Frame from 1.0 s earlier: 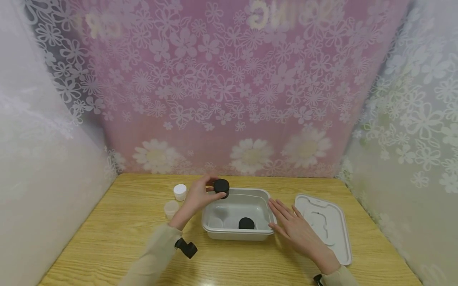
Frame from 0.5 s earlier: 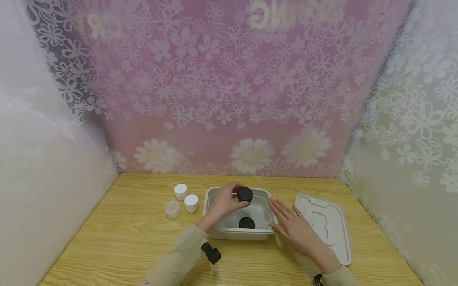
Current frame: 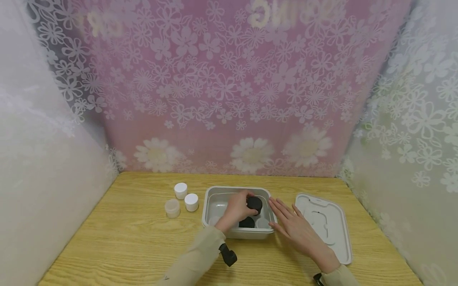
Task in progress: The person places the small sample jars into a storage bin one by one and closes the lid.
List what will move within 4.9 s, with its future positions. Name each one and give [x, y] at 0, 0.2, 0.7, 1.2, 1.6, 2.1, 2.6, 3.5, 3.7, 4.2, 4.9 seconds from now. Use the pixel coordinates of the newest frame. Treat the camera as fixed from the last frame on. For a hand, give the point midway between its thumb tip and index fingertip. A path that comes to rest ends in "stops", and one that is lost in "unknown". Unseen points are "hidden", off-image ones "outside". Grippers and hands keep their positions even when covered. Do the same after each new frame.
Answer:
small translucent jar: [172, 208] [172, 208] [172, 208] [172, 208] [172, 208] [172, 208] [172, 208] [172, 207] [172, 207] [175, 199] [195, 190]
left hand: [261, 204] [261, 206] [264, 205] [256, 191] [236, 179] [205, 175] [183, 183] [179, 205] [178, 206] [182, 197] [203, 189]

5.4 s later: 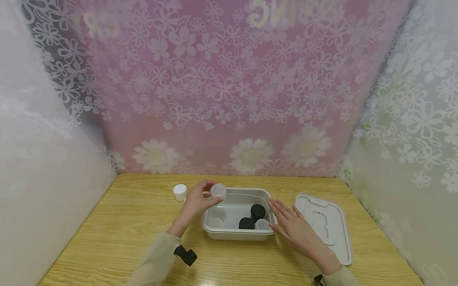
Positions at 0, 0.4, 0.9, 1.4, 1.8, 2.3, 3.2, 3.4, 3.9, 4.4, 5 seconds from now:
small translucent jar: [218, 192] [234, 196] [241, 207] [242, 209] stops
small white jar: [190, 204] [190, 204] [190, 204] [190, 204] [190, 204] [190, 204] [190, 204] [190, 204] [190, 202] [190, 194] [204, 186]
left hand: [225, 191] [241, 196] [247, 206] [249, 207] [248, 198] [228, 182] [196, 191] [197, 196] [197, 200] [198, 191] [212, 184]

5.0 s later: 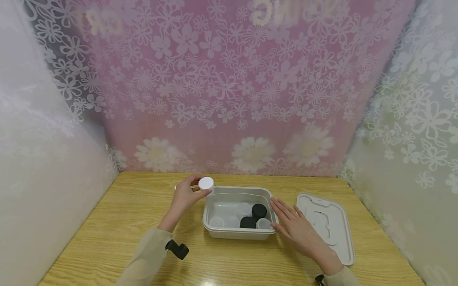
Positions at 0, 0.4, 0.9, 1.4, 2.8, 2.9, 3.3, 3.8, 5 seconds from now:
small white jar: [206, 185] [219, 188] [229, 201] [231, 207] stops
small white jar: [181, 190] [181, 190] [181, 190] [181, 190] [181, 190] [181, 190] [181, 190] [182, 190] [203, 180]
left hand: [213, 183] [227, 187] [235, 200] [237, 207] [207, 175] [201, 174] [188, 178] [188, 188] [209, 178]

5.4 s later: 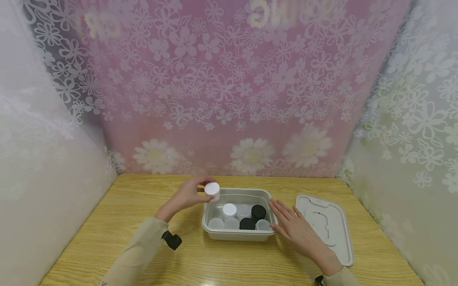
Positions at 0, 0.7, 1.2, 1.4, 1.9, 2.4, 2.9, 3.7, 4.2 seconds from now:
small white jar: [212, 191] [214, 204] [215, 207] [216, 208] stops
left hand: [220, 190] [222, 205] [222, 207] [223, 209] [221, 209] [221, 209] [228, 204] [242, 192] [272, 195]

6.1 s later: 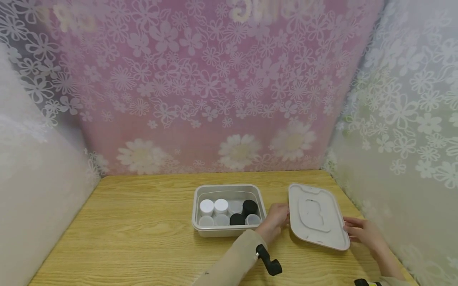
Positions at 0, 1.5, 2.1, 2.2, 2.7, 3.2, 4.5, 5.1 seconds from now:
white plastic bin lid: [317, 216] [284, 190] [261, 181] [257, 178] [250, 176] [249, 175] [241, 192] [239, 181]
left hand: [297, 208] [265, 190] [247, 184] [245, 184] [243, 187] [237, 183] [209, 185] [205, 181]
right hand: [347, 221] [314, 191] [302, 187] [298, 187] [281, 189] [282, 187] [281, 187] [277, 181]

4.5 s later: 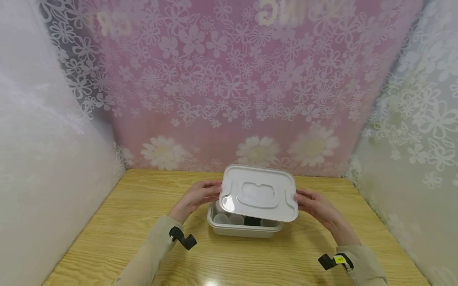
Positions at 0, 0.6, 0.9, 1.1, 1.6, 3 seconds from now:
white plastic bin lid: [258, 193] [256, 182] [256, 184] [257, 189] [255, 190] hidden

